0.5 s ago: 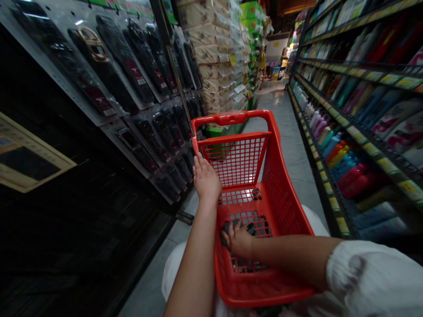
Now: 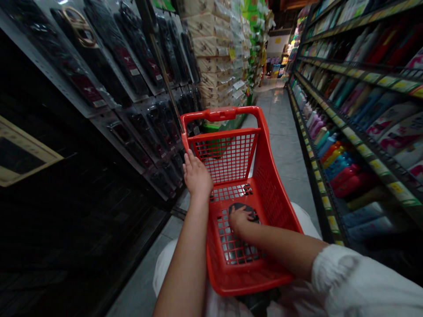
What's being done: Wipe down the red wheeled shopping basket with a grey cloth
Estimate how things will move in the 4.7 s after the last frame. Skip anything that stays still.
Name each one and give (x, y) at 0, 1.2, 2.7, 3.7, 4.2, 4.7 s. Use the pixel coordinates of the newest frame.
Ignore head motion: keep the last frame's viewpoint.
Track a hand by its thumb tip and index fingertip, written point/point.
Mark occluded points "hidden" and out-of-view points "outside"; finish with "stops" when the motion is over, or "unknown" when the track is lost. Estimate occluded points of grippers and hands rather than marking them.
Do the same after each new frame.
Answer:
red wheeled shopping basket: (237, 198) (230, 200) (226, 194) (224, 194) (225, 194) (229, 197)
grey and yellow cloth: (243, 214) (226, 223) (255, 207) (227, 228) (225, 218) (219, 211)
right hand: (230, 220)/(230, 208) (230, 236)/(219, 229) (239, 212)/(238, 214) (236, 230)/(230, 223) (232, 218)/(228, 215) (215, 215)/(206, 211)

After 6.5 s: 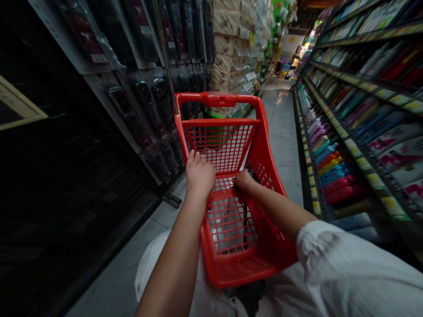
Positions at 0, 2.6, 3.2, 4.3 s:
grey and yellow cloth: (247, 178) (259, 158) (260, 136) (253, 147)
left hand: (214, 170)/(208, 166) (210, 165)/(203, 155) (209, 164)/(202, 159) (210, 165)/(204, 155)
right hand: (236, 179)/(235, 179) (253, 168)/(251, 169) (263, 139)/(254, 138) (251, 152)/(251, 154)

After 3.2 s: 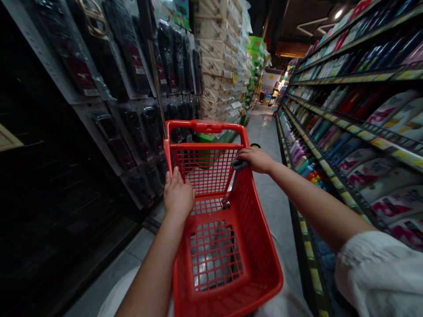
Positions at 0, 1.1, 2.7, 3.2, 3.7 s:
grey and yellow cloth: (243, 161) (237, 171) (239, 206) (239, 224) (239, 248)
right hand: (245, 163)/(237, 162) (235, 176)/(235, 177) (233, 214)/(231, 215) unknown

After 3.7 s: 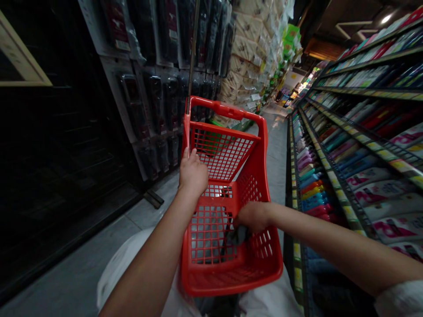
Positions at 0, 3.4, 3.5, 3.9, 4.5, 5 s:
grey and yellow cloth: (240, 232) hidden (243, 179) (253, 194) (247, 186) (259, 218)

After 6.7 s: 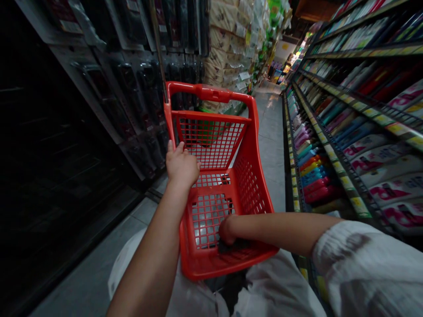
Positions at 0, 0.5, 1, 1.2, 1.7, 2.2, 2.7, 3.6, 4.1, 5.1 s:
red wheeled shopping basket: (221, 183) (220, 183) (218, 183) (221, 182) (219, 181) (222, 183) (223, 182) (217, 179) (220, 179) (217, 174)
grey and yellow cloth: (231, 245) (206, 248) (238, 242) (218, 249) (204, 253) (206, 280) (203, 292) (253, 260) (273, 245) (250, 186)
left hand: (200, 164)/(195, 161) (201, 164)/(196, 162) (202, 164)/(195, 162) (202, 164)/(197, 163) (199, 161)/(194, 163) (199, 161)/(195, 163) (198, 158)/(194, 162) (196, 151)/(193, 159) (233, 201)/(233, 204) (244, 238)/(231, 243)
right hand: (229, 244)/(225, 245) (197, 253)/(195, 246) (237, 247)/(230, 249) (220, 259)/(217, 253) (210, 272)/(198, 267) (209, 283)/(202, 293) (214, 282)/(188, 292) (251, 256)/(243, 269) (268, 236)/(267, 244) (253, 181)/(249, 184)

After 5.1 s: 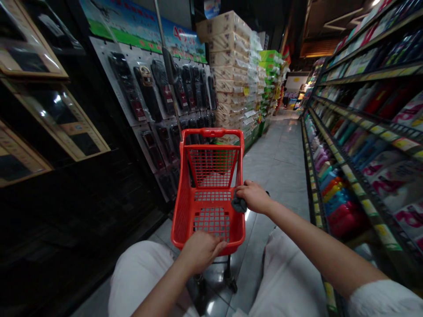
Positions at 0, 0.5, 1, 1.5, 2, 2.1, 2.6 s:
red wheeled shopping basket: (211, 192) (205, 198) (215, 183) (215, 184) (216, 191) (217, 189) (220, 186)
grey and yellow cloth: (239, 203) (225, 218) (240, 176) (237, 182) (252, 182) (256, 175) (259, 178)
right hand: (241, 198)/(239, 201) (231, 216)/(229, 215) (244, 176)/(239, 175) (244, 182)/(240, 180) (255, 181)/(247, 179) (260, 173)/(253, 173) (264, 173)/(260, 174)

